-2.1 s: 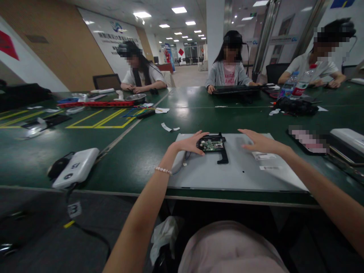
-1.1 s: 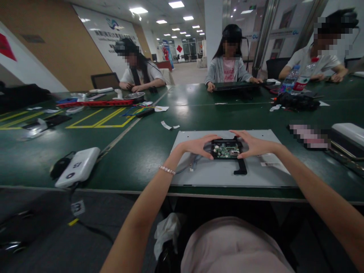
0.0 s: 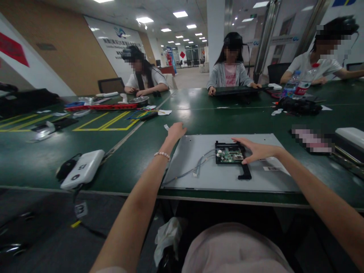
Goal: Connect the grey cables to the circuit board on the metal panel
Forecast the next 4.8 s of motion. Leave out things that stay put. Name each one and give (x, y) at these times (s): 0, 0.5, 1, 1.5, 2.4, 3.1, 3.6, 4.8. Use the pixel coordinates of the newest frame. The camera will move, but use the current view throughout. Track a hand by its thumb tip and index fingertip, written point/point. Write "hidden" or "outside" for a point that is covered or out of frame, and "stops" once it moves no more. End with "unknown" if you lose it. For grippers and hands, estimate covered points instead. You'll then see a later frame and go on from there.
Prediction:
left hand: (186, 128)/(184, 126) (187, 129)/(185, 129) (183, 129)/(184, 127) (181, 130)/(184, 126) (180, 131)/(184, 126) (179, 129)/(181, 128) (218, 135)/(223, 136) (192, 128)/(195, 127)
right hand: (243, 163)/(232, 138) (242, 163)/(233, 137) (241, 161)/(231, 137) (240, 161)/(230, 139) (241, 161)/(230, 146) (241, 161)/(230, 147) (240, 161)/(230, 147) (241, 161)/(230, 143)

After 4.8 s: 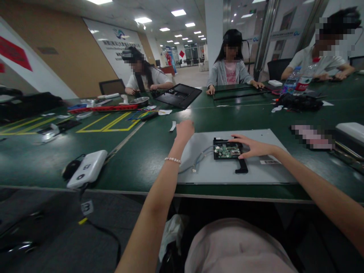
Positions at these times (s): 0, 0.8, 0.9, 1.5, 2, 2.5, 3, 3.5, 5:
long white tape strip: (173, 127) (171, 124) (172, 125) (180, 126) (211, 128) (206, 153) (203, 150) (202, 153) (203, 156)
left hand: (192, 127)/(194, 126) (173, 133)/(174, 133) (172, 133)/(173, 132) (174, 128)/(176, 127) (202, 126)/(201, 126) (202, 145)/(204, 145) (199, 149)/(202, 148) (198, 150)/(202, 149) (205, 156)/(205, 150)

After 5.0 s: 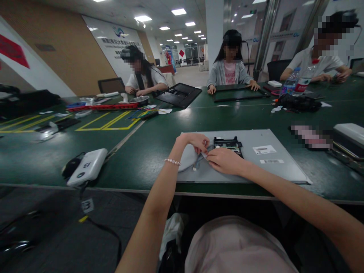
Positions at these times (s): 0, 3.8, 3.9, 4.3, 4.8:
grey metal panel: (233, 157) (211, 152) (209, 151) (205, 151) (192, 150)
long white tape strip: (204, 155) (149, 141) stops
left hand: (206, 155)/(205, 149) (190, 135)/(180, 134) (188, 133)/(177, 133) (199, 124)/(189, 127) (228, 145)/(223, 140)
right hand: (209, 163)/(208, 163) (249, 137)/(248, 136) (246, 143)/(245, 136) (233, 161)/(234, 141) (230, 164)/(228, 146)

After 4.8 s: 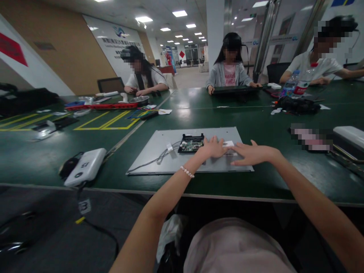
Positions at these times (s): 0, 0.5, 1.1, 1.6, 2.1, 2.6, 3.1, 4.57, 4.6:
grey metal panel: (192, 151) (183, 149) (175, 149) (169, 144) (170, 143) (166, 143) stops
left hand: (228, 146)/(223, 141) (222, 144)/(212, 138) (222, 145)/(204, 134) (215, 143)/(199, 131) (219, 142)/(204, 135) (216, 142)/(201, 136) (216, 141)/(204, 136) (145, 136)/(143, 133) (144, 136)/(143, 134)
right hand: (231, 165)/(229, 147) (225, 191)/(215, 160) (215, 177)/(208, 162) (205, 176)/(201, 153) (211, 182)/(204, 156) (209, 187)/(201, 161) (207, 186)/(201, 163) unknown

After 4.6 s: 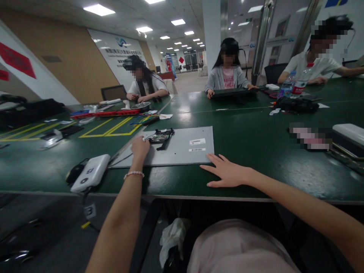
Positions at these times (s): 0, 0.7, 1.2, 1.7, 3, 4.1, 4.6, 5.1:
long white tape strip: hidden (123, 115) (125, 91) (180, 121) stops
left hand: (147, 141)/(146, 139) (133, 130)/(127, 119) (153, 104)/(143, 98) (162, 125)/(165, 121) (182, 127)/(180, 122) (212, 136)/(201, 133) (211, 132)/(202, 127) (198, 137)/(195, 140)

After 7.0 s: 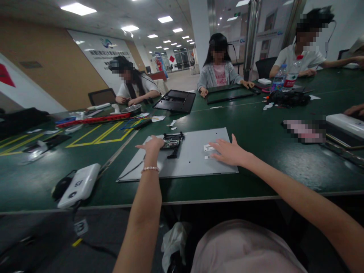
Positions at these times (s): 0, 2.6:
grey metal panel: (182, 154) (233, 156)
circuit board in black bracket: (171, 143) (212, 143)
left hand: (162, 139)/(156, 135) (202, 146)/(195, 135)
right hand: (212, 155)/(210, 143) (235, 141)/(239, 137)

